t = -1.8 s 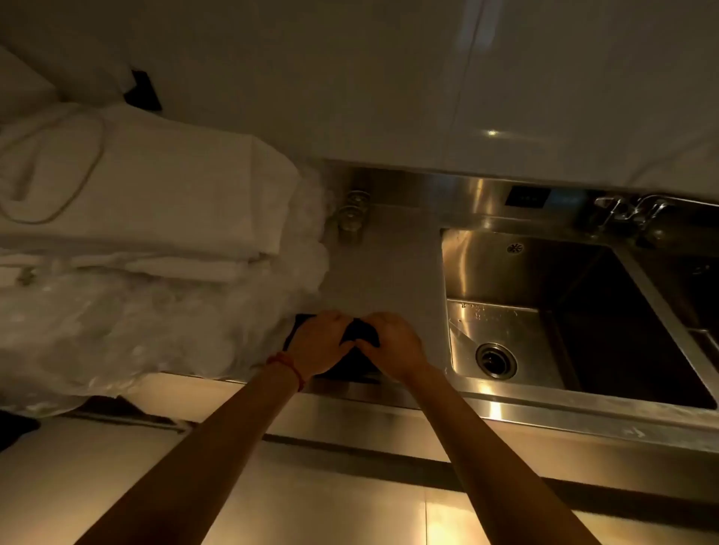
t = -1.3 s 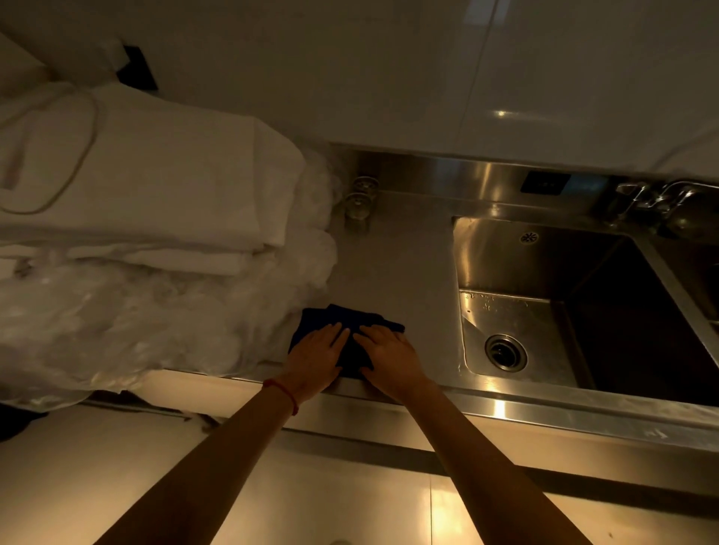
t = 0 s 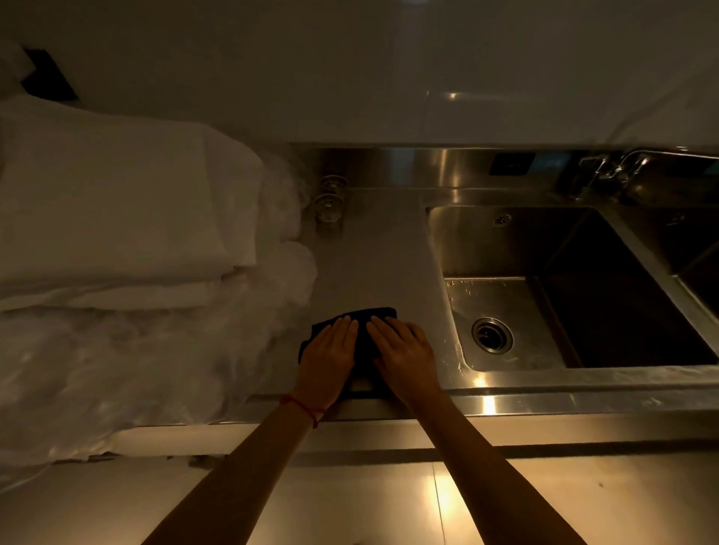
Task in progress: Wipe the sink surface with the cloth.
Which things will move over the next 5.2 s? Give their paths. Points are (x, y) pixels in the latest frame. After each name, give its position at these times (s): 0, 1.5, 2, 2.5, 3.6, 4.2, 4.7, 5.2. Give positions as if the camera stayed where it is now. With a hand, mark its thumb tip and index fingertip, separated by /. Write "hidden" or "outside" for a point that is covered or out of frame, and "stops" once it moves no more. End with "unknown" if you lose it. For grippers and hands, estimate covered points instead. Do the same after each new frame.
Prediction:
blue cloth: (353, 346) (653, 323) (693, 303) outside outside outside outside (697, 319)
left hand: (344, 381)/(349, 341) (612, 362)/(628, 317) (656, 327)/(688, 299) (690, 319)/outside outside (717, 309)/outside (705, 310)/outside (694, 309)/(696, 306)
right hand: (375, 361)/(374, 328) (653, 341)/(672, 314) (692, 313)/(718, 292) outside outside outside outside outside

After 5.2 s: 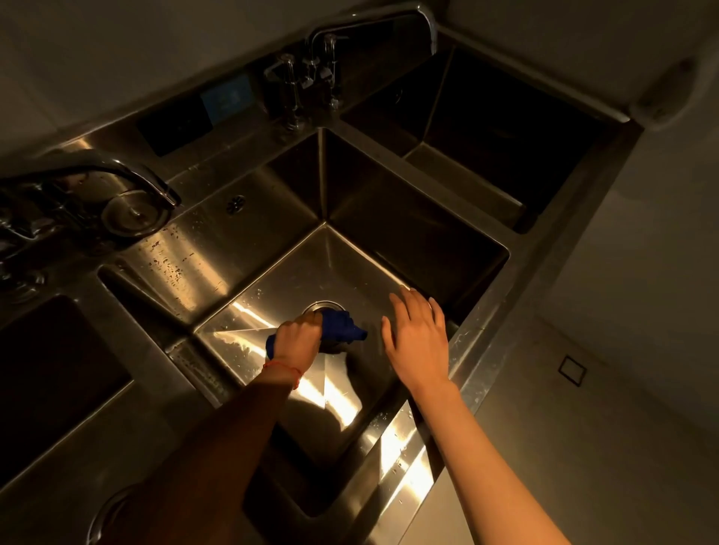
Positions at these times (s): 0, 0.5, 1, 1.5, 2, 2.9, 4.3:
blue cloth: (324, 331) (299, 336) (291, 352) (290, 353) (288, 342) (284, 324) (290, 306)
left hand: (313, 323)/(318, 309) (292, 334)/(293, 325) (296, 349)/(294, 338) (302, 359)/(296, 335) (298, 353)/(294, 327) (285, 336)/(290, 308) (289, 319)/(295, 292)

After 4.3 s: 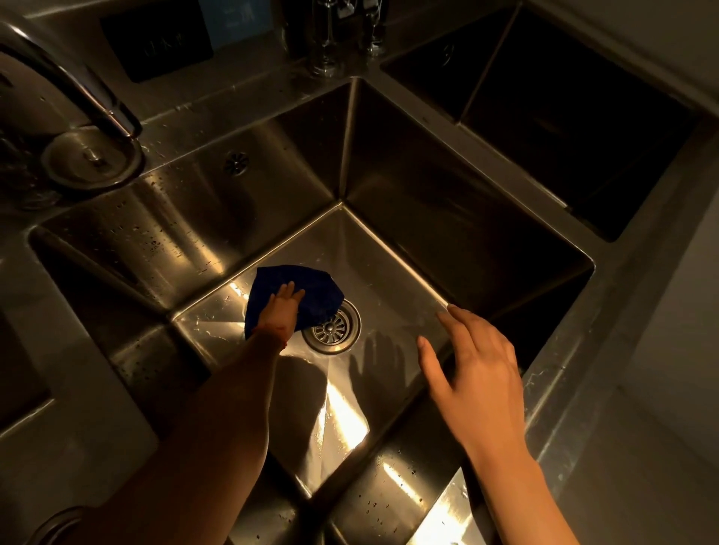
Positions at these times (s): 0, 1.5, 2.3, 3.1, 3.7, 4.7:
blue cloth: (292, 298) (258, 305) (268, 306) (273, 294) (286, 291) (319, 291)
left hand: (289, 314)/(299, 282) (267, 321)/(262, 286) (272, 323)/(271, 288) (275, 305)/(279, 275) (285, 303)/(293, 270) (320, 306)/(332, 275)

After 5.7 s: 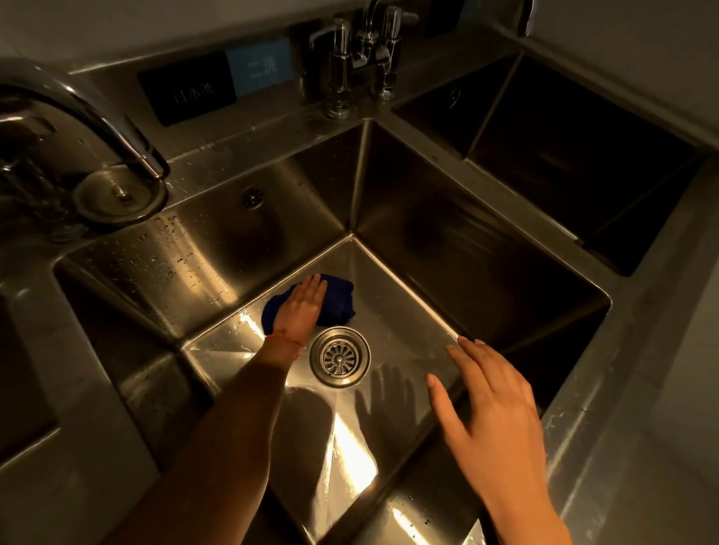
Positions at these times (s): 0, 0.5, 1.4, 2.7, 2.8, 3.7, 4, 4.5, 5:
blue cloth: (311, 303) (289, 327) (290, 340) (278, 334) (277, 334) (277, 323) (275, 334) (292, 310) (330, 306)
left hand: (308, 303)/(320, 272) (288, 347)/(300, 313) (321, 404)/(309, 366) (297, 350)/(279, 324) (296, 350)/(278, 324) (294, 338)/(278, 313) (292, 352)/(277, 325) (308, 324)/(297, 300) (346, 323)/(337, 296)

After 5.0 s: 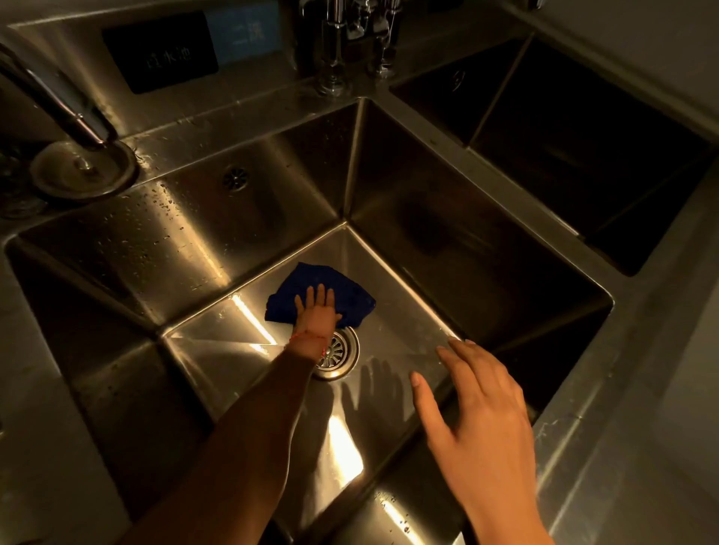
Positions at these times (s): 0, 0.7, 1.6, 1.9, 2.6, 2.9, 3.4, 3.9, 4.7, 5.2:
blue cloth: (319, 297) (319, 296) (349, 305) (338, 298) (337, 299) (357, 307) (345, 303) (348, 303) (361, 312) (369, 338)
left hand: (336, 314)/(327, 287) (330, 313)/(325, 285) (361, 320)/(360, 294) (350, 313)/(347, 288) (350, 314)/(348, 288) (369, 322)/(370, 297) (354, 321)/(355, 294) (355, 319)/(354, 291) (369, 331)/(371, 302) (370, 362)/(381, 329)

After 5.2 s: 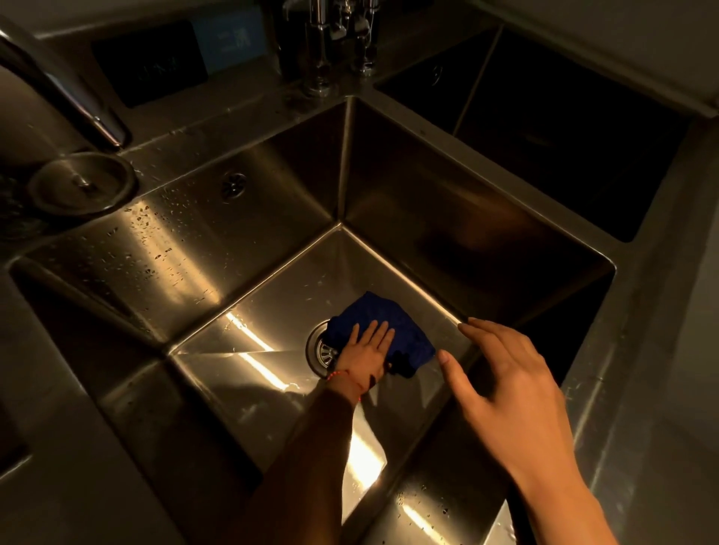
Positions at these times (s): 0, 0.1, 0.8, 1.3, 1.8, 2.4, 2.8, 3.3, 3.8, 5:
blue cloth: (377, 334) (377, 334) (378, 342) (378, 344) (375, 365) (349, 379) (339, 385) (326, 383) (305, 384) (301, 373)
left hand: (382, 358)/(388, 324) (378, 360)/(388, 324) (366, 360)/(389, 330) (369, 370)/(382, 328) (370, 386)/(374, 350) (354, 396)/(343, 364) (351, 398)/(333, 369) (340, 389)/(320, 366) (326, 383)/(304, 365) (320, 376)/(298, 355)
right hand: (440, 352)/(453, 326) (441, 353)/(453, 325) (439, 350)/(451, 324) (438, 351)/(450, 325) (440, 350)/(452, 326) (442, 353)/(455, 328) (441, 352)/(454, 326) (443, 351)/(458, 325) (471, 347)/(489, 326) (475, 348)/(481, 321)

